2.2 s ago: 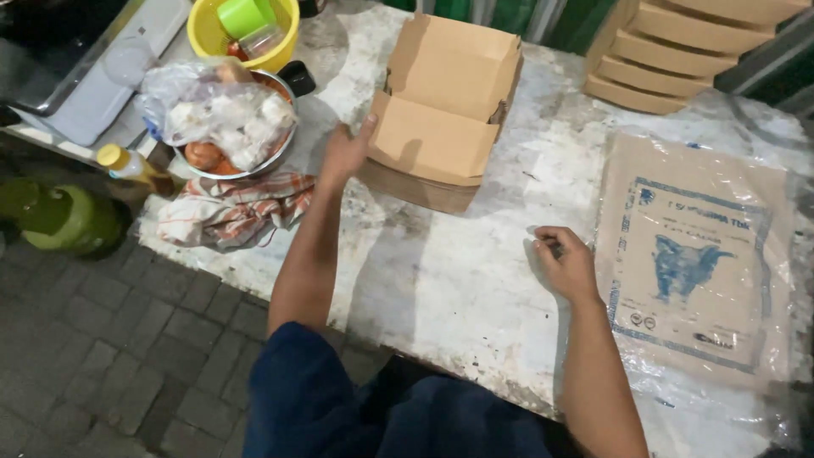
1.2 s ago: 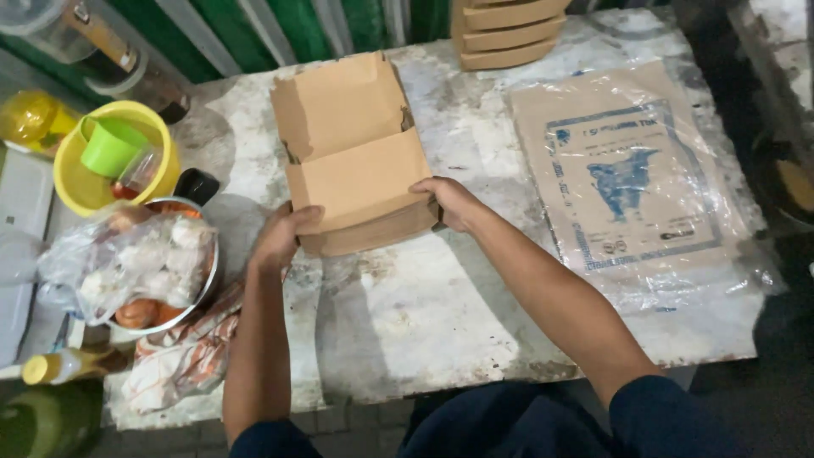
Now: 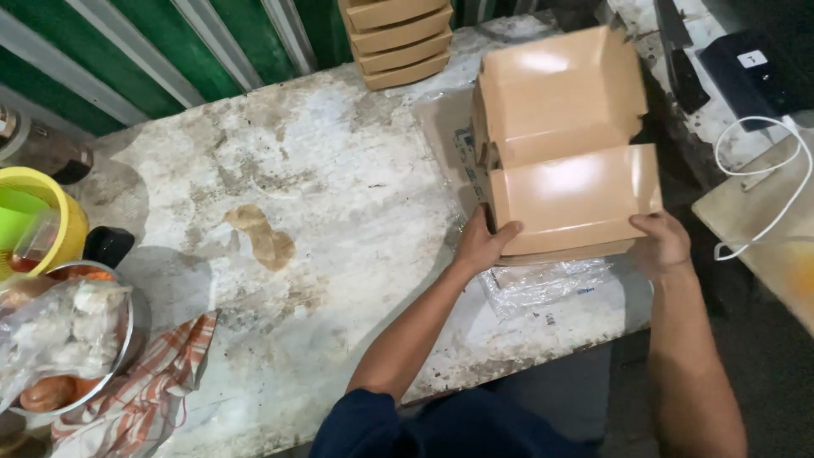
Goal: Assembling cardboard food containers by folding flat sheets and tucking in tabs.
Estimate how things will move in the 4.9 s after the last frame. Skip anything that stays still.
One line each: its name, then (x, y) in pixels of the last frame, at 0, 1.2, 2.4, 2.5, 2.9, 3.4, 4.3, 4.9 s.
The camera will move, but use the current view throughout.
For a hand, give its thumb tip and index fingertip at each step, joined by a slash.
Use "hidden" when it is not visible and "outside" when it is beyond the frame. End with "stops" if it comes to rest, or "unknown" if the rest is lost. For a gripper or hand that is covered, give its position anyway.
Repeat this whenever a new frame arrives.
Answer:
brown cardboard food box: hidden (561, 155) (368, 148) (360, 136) (349, 176) (323, 178) stops
left hand: (521, 222)/(498, 204) (528, 281)/(498, 231) (415, 275)/(373, 265) (400, 278)/(378, 276) (400, 255)/(390, 249) (382, 236)/(382, 232) (382, 234)/(381, 226) (381, 236)/(380, 225)
right hand: (634, 221)/(627, 199) (639, 203)/(644, 203) (433, 179)/(436, 180) (415, 187)/(420, 187) (403, 211)/(408, 211) (390, 224)/(394, 219) stops

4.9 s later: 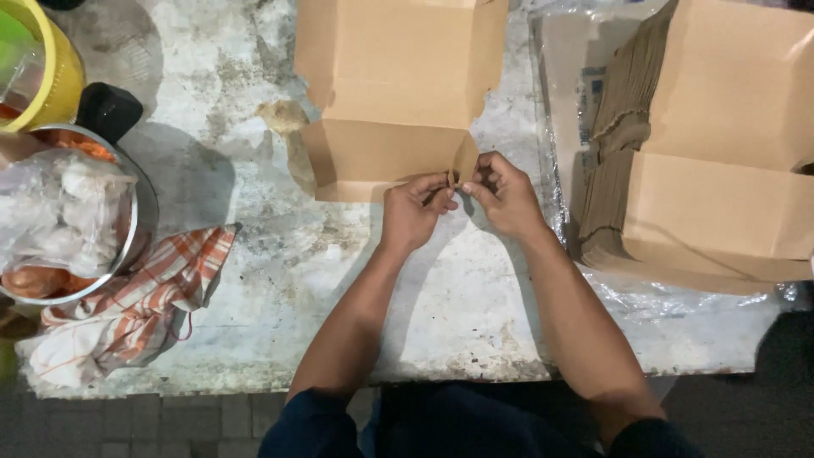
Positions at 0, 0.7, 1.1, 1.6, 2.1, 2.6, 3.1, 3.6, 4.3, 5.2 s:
brown cardboard food box: (397, 99) (399, 98) (399, 102) (389, 101) (451, 98) (434, 85) (455, 74) (440, 79) (455, 77) (471, 84)
left hand: (450, 190)/(451, 175) (451, 189)/(453, 177) (451, 189)/(454, 177) (441, 181)/(448, 171) (399, 162)/(376, 147) (404, 163)/(397, 148) (438, 180)/(422, 145) (443, 189)/(425, 159) (457, 194)/(442, 165) (442, 186)/(427, 151)
right hand: (463, 183)/(472, 171) (464, 182)/(471, 173) (457, 186)/(467, 185) (448, 193)/(453, 189) (524, 158)/(537, 149) (433, 207)/(435, 184) (468, 175)/(466, 167) (461, 182)/(460, 171) (463, 186)/(462, 175) (460, 195)/(447, 171)

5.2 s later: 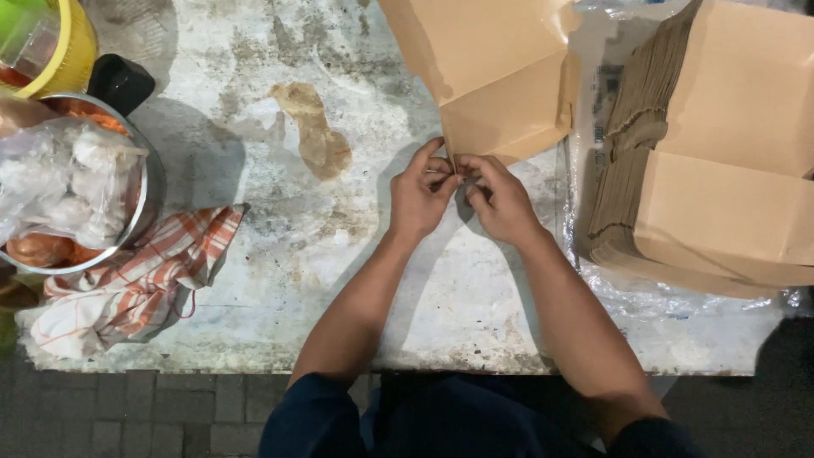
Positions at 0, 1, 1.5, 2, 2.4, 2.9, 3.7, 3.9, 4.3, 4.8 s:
brown cardboard food box: (490, 74) (454, 75) (451, 120) (452, 118) (422, 128) (415, 137) (393, 136) (399, 141) stops
left hand: (454, 176)/(440, 141) (448, 168)/(432, 167) (377, 170)/(366, 155) (429, 176)/(416, 138) (454, 205)/(465, 182) (469, 178)/(464, 154) (430, 161)/(430, 158) (438, 176)/(436, 173) (444, 182)/(443, 185) (455, 188)/(453, 194)
right hand: (471, 186)/(460, 161) (466, 178)/(457, 171) (542, 142)/(539, 123) (495, 153)/(514, 135) (489, 155)/(496, 143) (474, 175)/(482, 158) (464, 189)/(457, 171) (470, 184)/(473, 182) (466, 176)/(473, 177) (466, 180)/(480, 170)

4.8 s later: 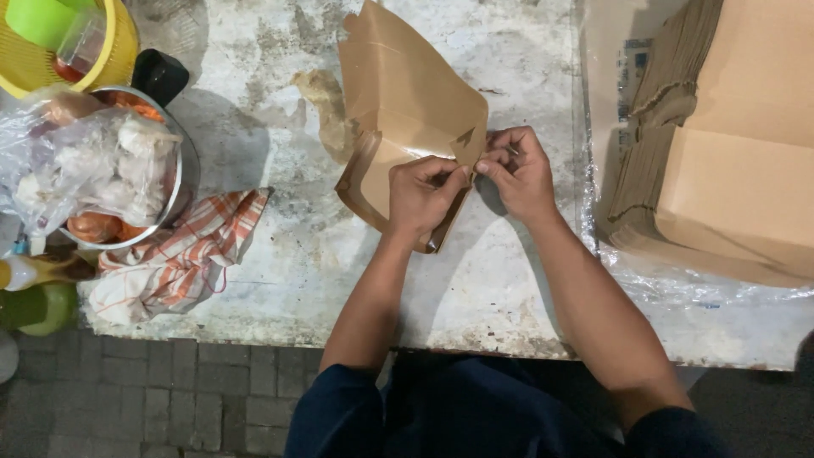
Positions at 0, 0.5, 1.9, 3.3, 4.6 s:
brown cardboard food box: (410, 127) (401, 123) (416, 124) (416, 123) (388, 117)
left hand: (466, 170)/(464, 175) (461, 161)/(458, 171) (472, 159)/(475, 161) (477, 168)/(477, 158) (473, 168)/(454, 141)
right hand: (480, 163)/(495, 152) (480, 162)/(476, 156) (489, 160)/(482, 153) (488, 158)/(489, 157) (477, 182)/(506, 128)

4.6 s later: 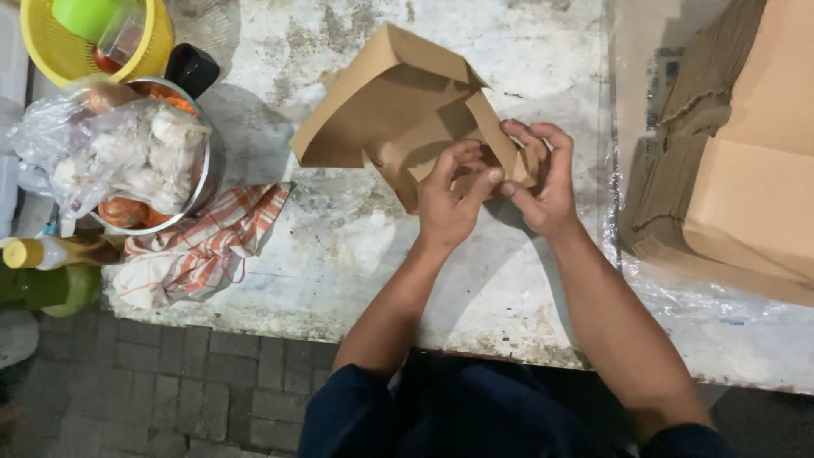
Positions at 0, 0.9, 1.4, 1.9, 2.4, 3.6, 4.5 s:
brown cardboard food box: (413, 117) (415, 109) (426, 104) (435, 108) (433, 106) (452, 123) (422, 136)
left hand: (497, 170)/(478, 143) (481, 171)/(481, 167) (490, 176)/(488, 172) (495, 175)/(493, 165) (489, 174)/(486, 158) (487, 170)/(487, 175) (478, 172)/(459, 201)
right hand: (500, 185)/(531, 132) (512, 187)/(512, 171) (504, 176)/(524, 177) (494, 183)/(519, 166) (485, 193)/(507, 188) (505, 182)/(503, 169) (507, 194)/(491, 163)

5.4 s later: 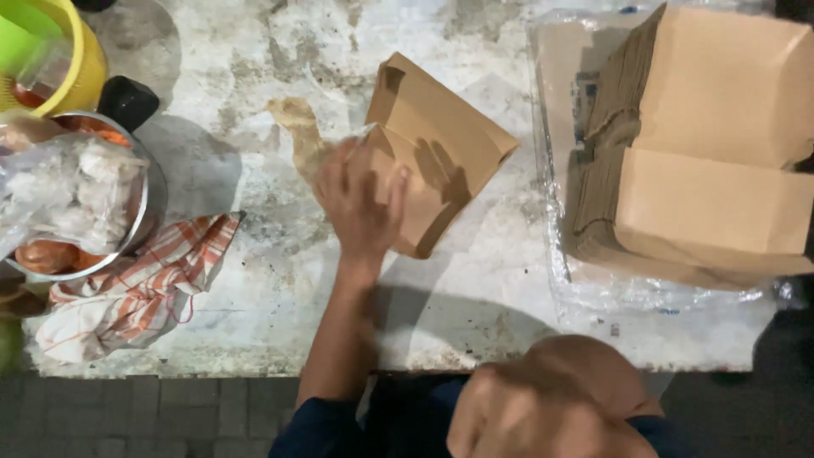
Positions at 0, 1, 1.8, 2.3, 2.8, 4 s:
brown cardboard food box: (430, 150) (453, 159) (468, 152) (481, 145) (482, 135) (460, 123)
left hand: (406, 171)/(376, 148) (413, 177)/(372, 132) (403, 183)/(406, 143) (443, 214)/(441, 157) (458, 209)/(441, 143) (471, 204)/(425, 150)
right hand: outside (502, 154)/(519, 124) (516, 164)/(533, 135) (489, 222)/(511, 167) (483, 197)/(481, 182) (481, 248)/(471, 160)

